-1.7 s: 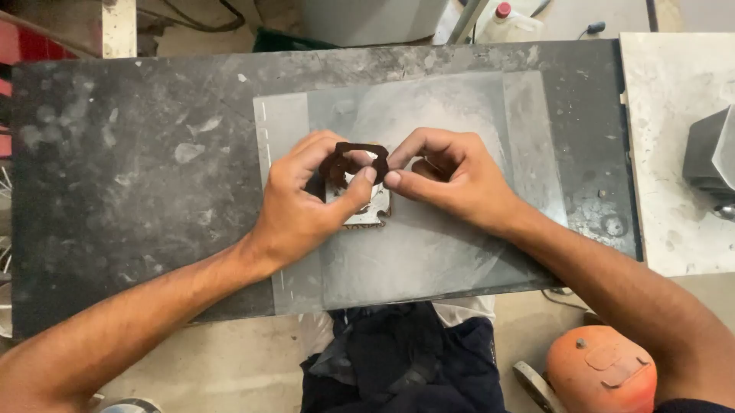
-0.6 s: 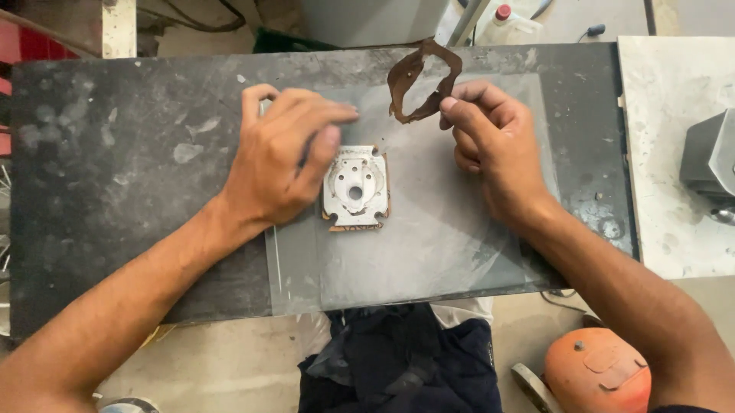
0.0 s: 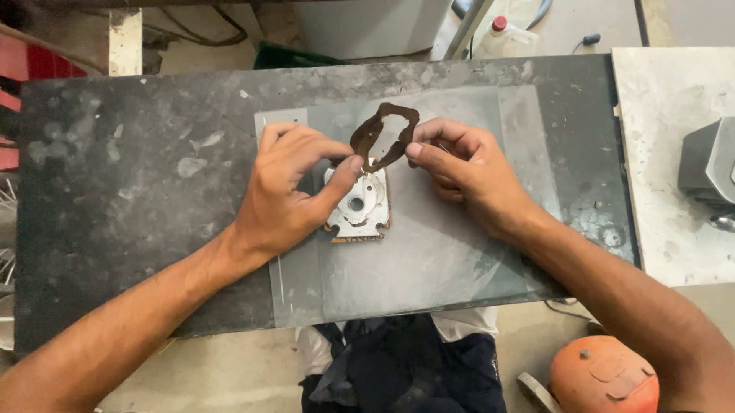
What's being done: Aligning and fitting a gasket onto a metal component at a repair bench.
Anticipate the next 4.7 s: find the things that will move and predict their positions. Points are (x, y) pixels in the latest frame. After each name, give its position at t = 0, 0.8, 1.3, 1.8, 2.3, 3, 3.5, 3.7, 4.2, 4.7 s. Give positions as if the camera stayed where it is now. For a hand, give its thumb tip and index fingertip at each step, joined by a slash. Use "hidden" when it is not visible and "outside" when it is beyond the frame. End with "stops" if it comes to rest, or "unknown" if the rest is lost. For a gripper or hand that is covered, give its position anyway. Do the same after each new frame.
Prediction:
dark brown gasket: (384, 137) (391, 148) (390, 157) (397, 155) (410, 158) (408, 165) (414, 144) (412, 148) (402, 163) (401, 169)
left hand: (359, 162)/(354, 167) (374, 189)/(366, 186) (374, 191)/(370, 190) (368, 188)/(371, 179) (379, 188)/(371, 177) (369, 181)/(365, 185) (316, 115)/(317, 89) (365, 162)/(361, 153) (365, 167)/(365, 156) (365, 180)/(372, 158)
right hand: (410, 150)/(414, 152) (410, 150)/(413, 163) (407, 158)/(408, 171) (396, 181)/(402, 170) (387, 184)/(395, 186) (382, 190)/(379, 187) (396, 162)/(393, 182) (392, 167)/(394, 185) (386, 184)/(382, 194) (382, 192)/(386, 207)

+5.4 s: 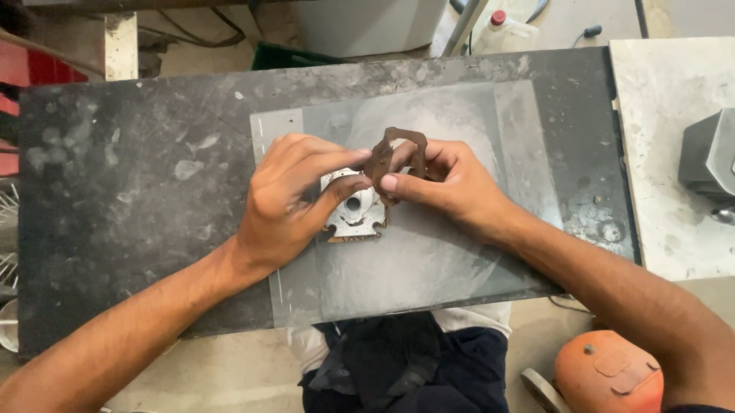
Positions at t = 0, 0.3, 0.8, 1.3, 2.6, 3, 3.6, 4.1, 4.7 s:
dark brown gasket: (395, 163) (393, 168) (388, 170) (369, 154) (371, 140) (354, 132) (390, 158) stops
left hand: (365, 181)/(362, 156) (363, 178)/(358, 181) (361, 180)/(358, 187) (345, 166)/(338, 160) (368, 170)/(359, 150) (335, 142)/(318, 134) (363, 178)/(353, 188) (368, 180)/(357, 155) (373, 188)/(350, 175)
right hand: (381, 182)/(391, 190) (380, 184)/(386, 185) (378, 189)/(380, 191) (385, 173)/(382, 161) (404, 149)/(398, 139) (384, 161)/(386, 180) (398, 149)/(396, 148) stops

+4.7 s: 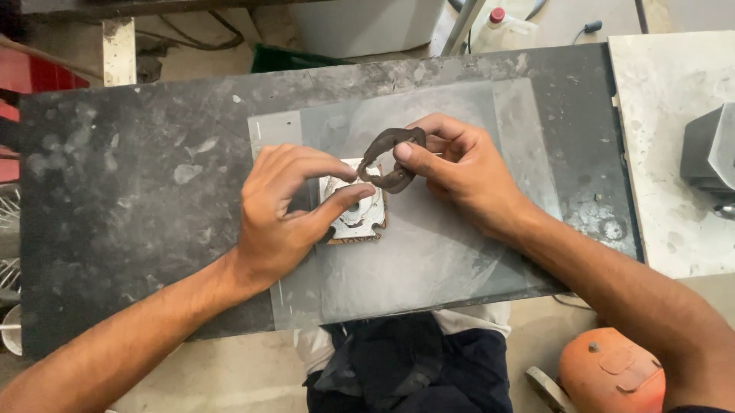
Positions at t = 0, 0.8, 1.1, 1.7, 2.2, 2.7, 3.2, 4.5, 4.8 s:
dark brown gasket: (392, 159) (396, 157) (398, 144) (398, 150) (404, 155) (409, 144) (401, 155) (400, 166) (403, 163)
left hand: (371, 189)/(347, 177) (366, 181)/(362, 179) (368, 180)/(362, 179) (364, 186)/(357, 190) (364, 184)/(359, 189) (339, 160)/(337, 136) (366, 186)/(359, 182) (364, 189)/(355, 184) (364, 187)/(357, 178)
right hand: (400, 150)/(396, 148) (401, 151)/(390, 138) (382, 178)/(376, 175) (379, 183)/(378, 181) (375, 185)/(374, 190) (382, 174)/(393, 188) (376, 186)/(382, 190) (375, 192)/(377, 191) (375, 188)/(383, 200)

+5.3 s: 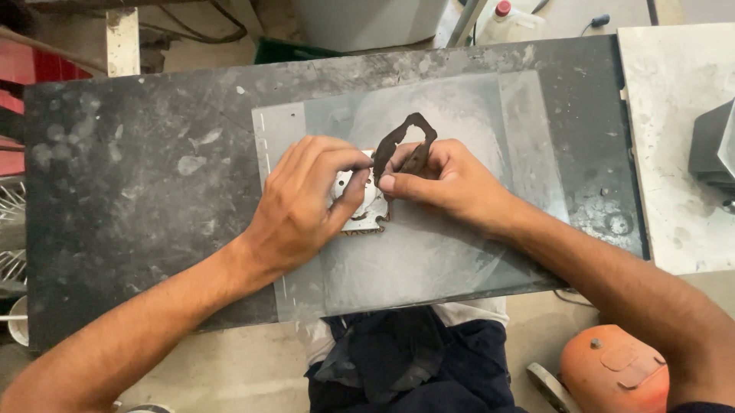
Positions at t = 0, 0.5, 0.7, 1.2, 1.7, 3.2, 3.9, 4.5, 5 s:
dark brown gasket: (405, 149) (406, 149) (406, 153) (401, 160) (401, 153) (367, 151) (336, 122) (323, 114) (306, 142)
thin flat metal blade: hidden hidden hidden hidden hidden (434, 133) (418, 113) (376, 185) (386, 186)
left hand: (363, 172)/(361, 161) (369, 181)/(365, 173) (369, 180)/(362, 174) (358, 180)/(355, 179) (353, 163)/(349, 134) (338, 162)/(332, 181) (302, 139)/(303, 157) (292, 133)/(299, 150) (290, 125)/(268, 149)
right hand: (381, 182)/(386, 190) (380, 182)/(381, 189) (379, 183)/(380, 189) (377, 190)/(378, 198) (378, 188)/(380, 191) (440, 110)/(439, 103) (421, 126)/(414, 110) (385, 178)/(389, 155) (386, 187)/(385, 179)

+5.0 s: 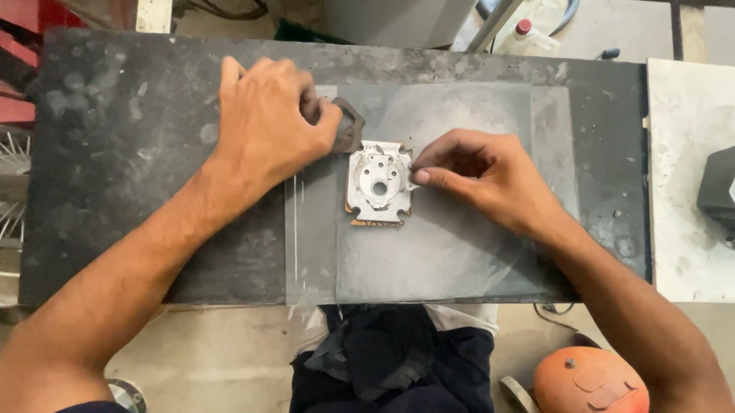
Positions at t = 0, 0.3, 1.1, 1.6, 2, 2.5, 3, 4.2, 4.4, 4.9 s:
dark brown gasket: (341, 124) (330, 108) stops
square metal valve plate with holes: (379, 184) (379, 184) (380, 185) (389, 191) stops
thin flat metal blade: (418, 179) (411, 196) (412, 192) (414, 202) (411, 203) (417, 202) (416, 201) (425, 186) (438, 168) (438, 153)
left hand: (325, 105)/(299, 126) (375, 180)/(353, 126) (371, 228)/(384, 146) (378, 237)/(396, 157) (375, 241)/(385, 157) (370, 248)/(394, 152) (371, 248)/(384, 167) (385, 238)/(386, 161) (408, 202)/(406, 145) (337, 62)/(334, 74)
right hand: (418, 179)/(417, 172) (412, 214)/(395, 190) (415, 204)/(403, 184) (422, 215)/(394, 192) (417, 220)/(393, 190) (418, 215)/(397, 191) (411, 220)/(399, 195) (419, 205)/(409, 182) (428, 177)/(419, 165) (431, 161)/(423, 146)

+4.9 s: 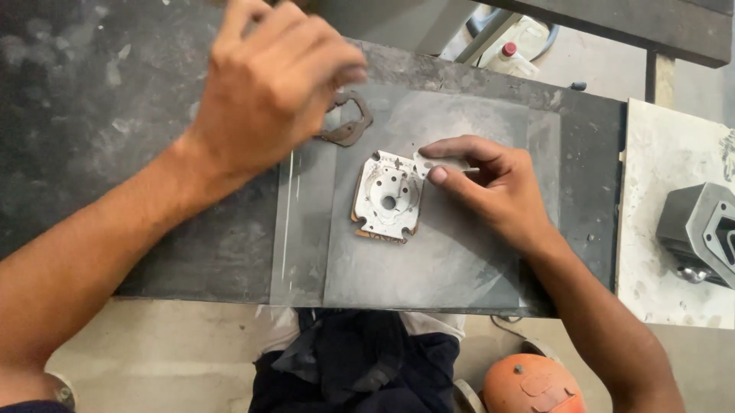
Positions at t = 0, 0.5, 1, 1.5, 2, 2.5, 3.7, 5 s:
thin flat metal blade: (441, 165) (443, 162) (440, 163) (426, 187) (400, 200) (404, 198) (402, 199) (470, 130)
left hand: (354, 59)/(351, 71) (394, 241)/(362, 209) (374, 232)/(338, 235) (387, 221)/(380, 147) (360, 250)/(375, 149) (360, 249)/(381, 151) (360, 250)/(378, 153) (389, 182)/(391, 152)
right hand: (433, 172)/(426, 156) (432, 170)/(431, 152) (426, 172)/(427, 153) (414, 197)/(411, 175) (390, 213)/(384, 192) (387, 213)/(387, 194) (386, 213)/(387, 194) (462, 136)/(460, 121)

